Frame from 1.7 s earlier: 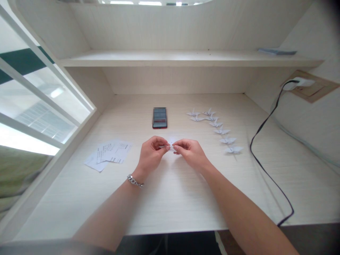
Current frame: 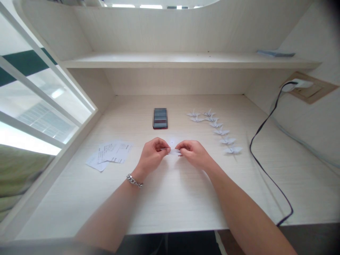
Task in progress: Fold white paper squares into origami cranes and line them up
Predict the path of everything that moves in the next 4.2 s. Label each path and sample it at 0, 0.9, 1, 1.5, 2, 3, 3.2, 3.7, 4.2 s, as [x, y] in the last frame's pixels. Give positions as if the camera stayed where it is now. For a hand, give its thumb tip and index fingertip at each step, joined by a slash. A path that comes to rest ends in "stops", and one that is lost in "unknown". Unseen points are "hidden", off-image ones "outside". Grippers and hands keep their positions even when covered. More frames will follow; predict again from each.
left hand: [171, 150]/[168, 148] [167, 152]/[169, 153] [168, 150]/[170, 150] [169, 154]/[171, 156] [173, 148]/[174, 147] [173, 147]/[172, 147] [171, 145]/[170, 145] stops
right hand: [181, 151]/[175, 150] [183, 147]/[181, 150] [183, 147]/[181, 150] [180, 151]/[178, 153] [178, 146]/[176, 148] [177, 147]/[177, 139] [175, 146]/[177, 145] stops

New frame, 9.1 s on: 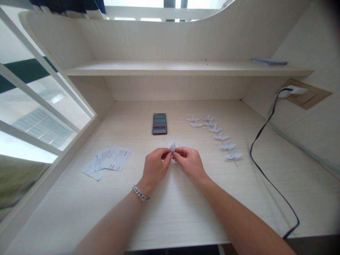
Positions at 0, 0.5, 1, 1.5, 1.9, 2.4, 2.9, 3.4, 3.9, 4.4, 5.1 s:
left hand: [171, 154]/[173, 153] [175, 156]/[178, 151] [175, 154]/[175, 153] [172, 153]/[173, 155] [172, 154]/[174, 151] [172, 153]/[172, 153] [173, 153]/[173, 153] [173, 153]/[173, 157] [175, 156]/[173, 155] [172, 152]/[166, 144] [175, 157]/[169, 147]

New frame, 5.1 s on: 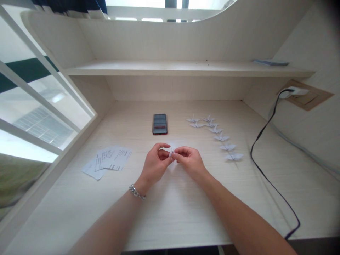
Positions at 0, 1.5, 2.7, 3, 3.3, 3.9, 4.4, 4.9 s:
partly folded white origami paper: [172, 154] [172, 161] [173, 160] stops
left hand: [175, 157]/[170, 147] [177, 163]/[174, 154] [177, 161]/[176, 161] [178, 159]/[177, 158] [173, 153]/[173, 154] [173, 153]/[173, 153] [172, 154]/[170, 156] [173, 155]/[173, 154]

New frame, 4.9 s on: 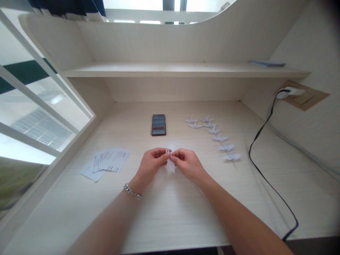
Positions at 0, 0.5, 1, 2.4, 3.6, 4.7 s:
right hand: [171, 157]/[170, 159] [170, 158]/[168, 160] [170, 159]/[169, 161] [173, 154]/[176, 148] [171, 159]/[171, 156] [170, 156]/[173, 154]

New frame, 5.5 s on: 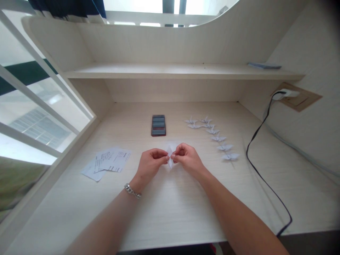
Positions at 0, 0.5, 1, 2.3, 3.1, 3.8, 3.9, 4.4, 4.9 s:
right hand: [171, 156]/[177, 154] [170, 156]/[175, 152] [170, 159]/[173, 151] [169, 157]/[170, 156] [172, 156]/[170, 155] [171, 156]/[169, 156] [172, 156]/[169, 158] [171, 156]/[170, 159] [173, 154]/[172, 157]

